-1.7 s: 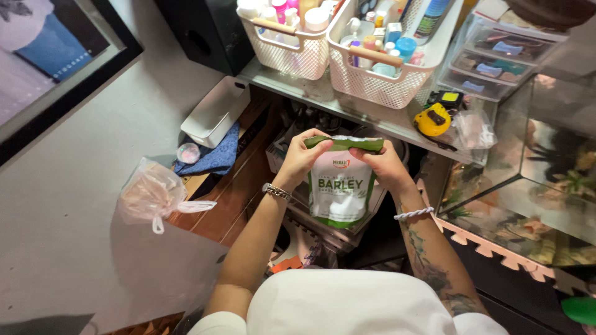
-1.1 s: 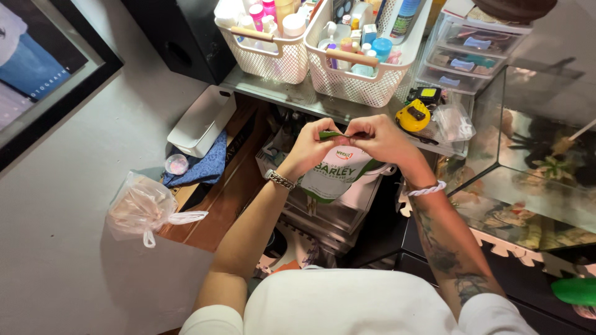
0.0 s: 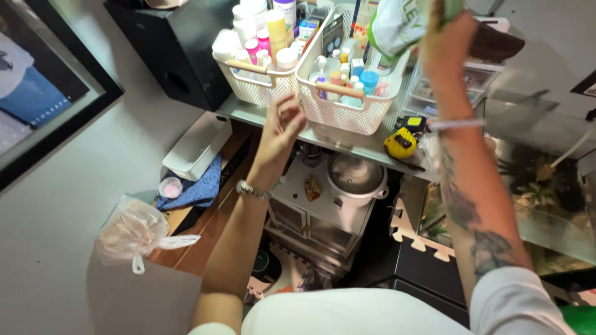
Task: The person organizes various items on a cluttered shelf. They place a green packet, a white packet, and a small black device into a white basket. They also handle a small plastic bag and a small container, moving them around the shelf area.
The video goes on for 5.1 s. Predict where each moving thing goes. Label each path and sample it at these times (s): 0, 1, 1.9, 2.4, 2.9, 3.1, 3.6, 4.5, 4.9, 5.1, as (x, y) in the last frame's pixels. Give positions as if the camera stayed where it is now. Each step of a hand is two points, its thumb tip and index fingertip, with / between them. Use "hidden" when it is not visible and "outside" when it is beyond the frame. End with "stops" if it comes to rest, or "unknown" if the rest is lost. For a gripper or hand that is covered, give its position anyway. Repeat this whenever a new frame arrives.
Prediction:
green and white barley pouch: (405, 22) outside (398, 14) (399, 16) (385, 12) stops
shiny green packet: hidden hidden hidden hidden hidden hidden hidden (264, 151) (252, 155) (255, 168)
silver foil packet: hidden hidden hidden hidden hidden hidden hidden hidden (254, 167) (257, 182)
left hand: (302, 118)/(294, 96) (385, 21)/(394, 2) (384, 17)/(388, 4) (390, 53)/(390, 53) (336, 117)/(345, 106) (284, 148)/(293, 144) (245, 184)/(247, 177) (251, 209)/(252, 202) (251, 196)/(233, 180) (262, 195)/(237, 166)
right hand: (436, 1)/(445, 15) (435, 2)/outside (394, 40)/(403, 7) (407, 33)/(411, 26) (366, 135)/(350, 119) (324, 160)/(310, 148) (279, 173)/(281, 166) (267, 152)/(270, 144) (268, 165)/(264, 160) (271, 174)/(273, 169)

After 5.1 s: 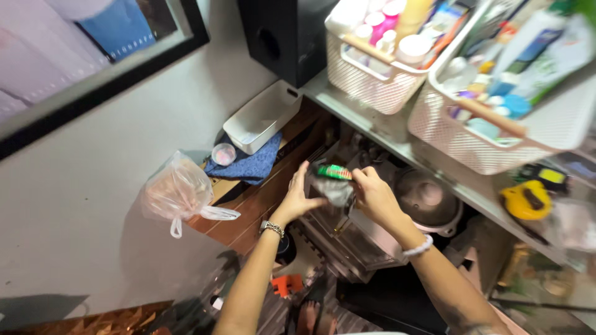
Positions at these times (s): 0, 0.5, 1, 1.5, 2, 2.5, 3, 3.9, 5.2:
shiny green packet: (333, 173) (529, 92) outside outside outside outside outside outside outside
silver foil packet: (332, 190) (500, 127) (593, 3) outside outside (555, 21) (534, 56) hidden hidden
left hand: (326, 202)/(305, 160) (492, 165)/(495, 116) (570, 58)/(570, 19) (573, 35)/outside (573, 41)/outside (540, 57)/(537, 23) (526, 69)/(512, 54) (509, 74)/(503, 70) (519, 48)/(536, 42)
right hand: (352, 186)/(355, 181) (590, 105)/(595, 87) outside outside outside outside outside outside outside

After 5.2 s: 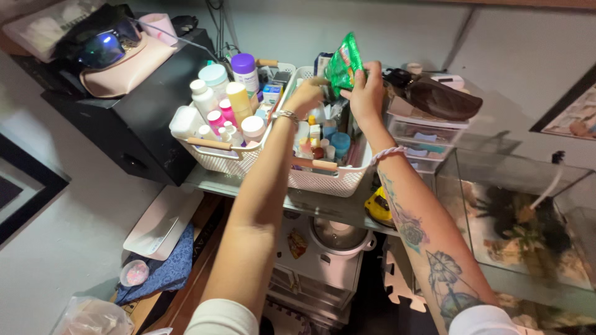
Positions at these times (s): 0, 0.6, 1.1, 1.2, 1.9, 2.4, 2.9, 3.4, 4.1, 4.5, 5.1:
shiny green packet: (343, 65) (329, 71) (339, 51) (345, 53) (367, 66) (370, 73) (370, 74) (350, 65) (321, 89) (322, 95) (322, 95)
left hand: (320, 93)/(330, 85) (317, 118)/(326, 103) (322, 106)/(324, 104) (321, 117)/(325, 113) (316, 85)/(317, 83) (328, 102)/(325, 100) (321, 97)/(320, 96) (313, 77)/(314, 68) (325, 115)/(311, 103) (350, 151)/(353, 135) (332, 148)/(340, 141)
right hand: (356, 68)/(360, 66) (328, 81)/(333, 82) (352, 46)/(355, 43) (362, 48)/(362, 46) (391, 62)/(389, 61) (394, 71)/(390, 68) (396, 73)/(391, 70) (363, 68)/(364, 63) (325, 92)/(325, 70) (373, 92)/(365, 86) (366, 117)/(360, 110)

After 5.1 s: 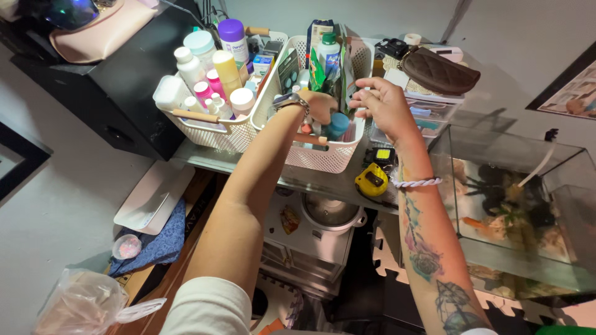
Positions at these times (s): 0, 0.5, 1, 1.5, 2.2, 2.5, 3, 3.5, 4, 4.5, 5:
orange and silver pouch: hidden hidden hidden hidden hidden hidden hidden (250, 168) (235, 161) (259, 191) (287, 247)
white and red printed snack pouch: hidden hidden hidden hidden hidden hidden hidden hidden hidden (284, 195) (304, 246)
left hand: (326, 125)/(334, 118) (323, 117)/(330, 110) (338, 94)/(341, 88) (345, 112)/(352, 90) (219, 215)/(223, 202) (235, 229)/(236, 219) (237, 237)/(238, 228) (238, 245)/(236, 233) (237, 245)/(234, 232) (245, 237)/(236, 220) (279, 281)/(274, 249)
right hand: (362, 92)/(356, 85) (359, 96)/(356, 88) (359, 96)/(354, 88) (374, 91)/(372, 79) (262, 208)/(254, 203) (263, 213)/(260, 204) (237, 159)/(240, 147) (244, 145)/(249, 137) (268, 141)/(264, 138) (303, 184)/(298, 181) (309, 236)/(306, 242)

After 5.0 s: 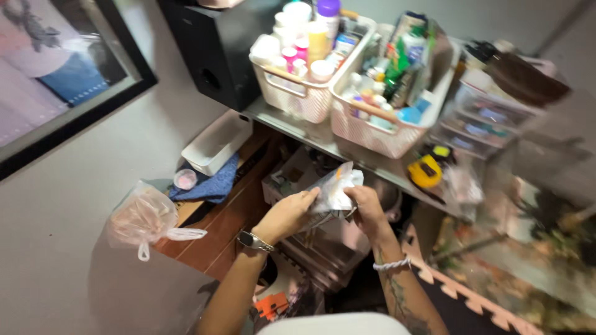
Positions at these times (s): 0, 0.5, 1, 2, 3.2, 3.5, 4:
orange and silver pouch: (332, 184) (359, 74) outside (427, 26) (446, 1) stops
white and red printed snack pouch: (343, 194) (384, 191) (428, 216) (438, 221) (461, 34) (410, 5) (383, 44)
left hand: (318, 216)/(317, 189) (325, 84)/(320, 87) (419, 10)/(413, 3) (415, 54)/(414, 56) (417, 90)/(439, 21) (403, 59)/(391, 13) (380, 84)/(371, 77)
right hand: (347, 188)/(344, 193) (438, 161)/(419, 180) (484, 197)/(461, 213) (494, 209)/(467, 222) (507, 11)/outside (417, 20)/(429, 2) (398, 26)/(398, 17)

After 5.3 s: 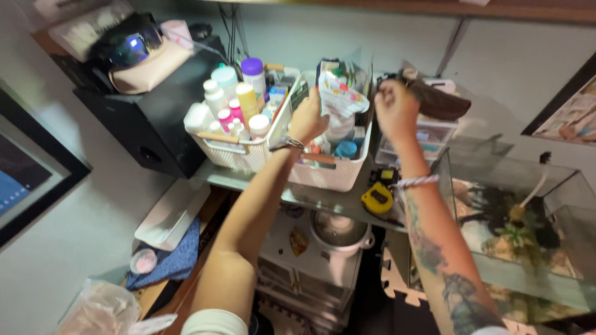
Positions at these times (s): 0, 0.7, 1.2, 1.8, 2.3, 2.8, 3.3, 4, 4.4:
white and red printed snack pouch: (340, 104) (320, 89) (349, 56) (349, 67) (357, 77) (336, 107) (338, 107) (347, 85) (345, 102)
left hand: (325, 115)/(319, 96) (329, 111)/(323, 79) (338, 100)/(328, 69) (331, 141)/(336, 133) (325, 139)/(332, 131) (327, 140)/(320, 133) (339, 106)/(324, 108) (355, 79)/(342, 65) (349, 103)/(319, 72)
right hand: (378, 96)/(383, 88) (353, 66)/(351, 67) (318, 72)/(347, 50) (361, 75)/(363, 57) (371, 80)/(380, 62) (349, 114)/(350, 89) (361, 97)/(372, 73) (365, 94)/(367, 100) (384, 124)/(382, 113)

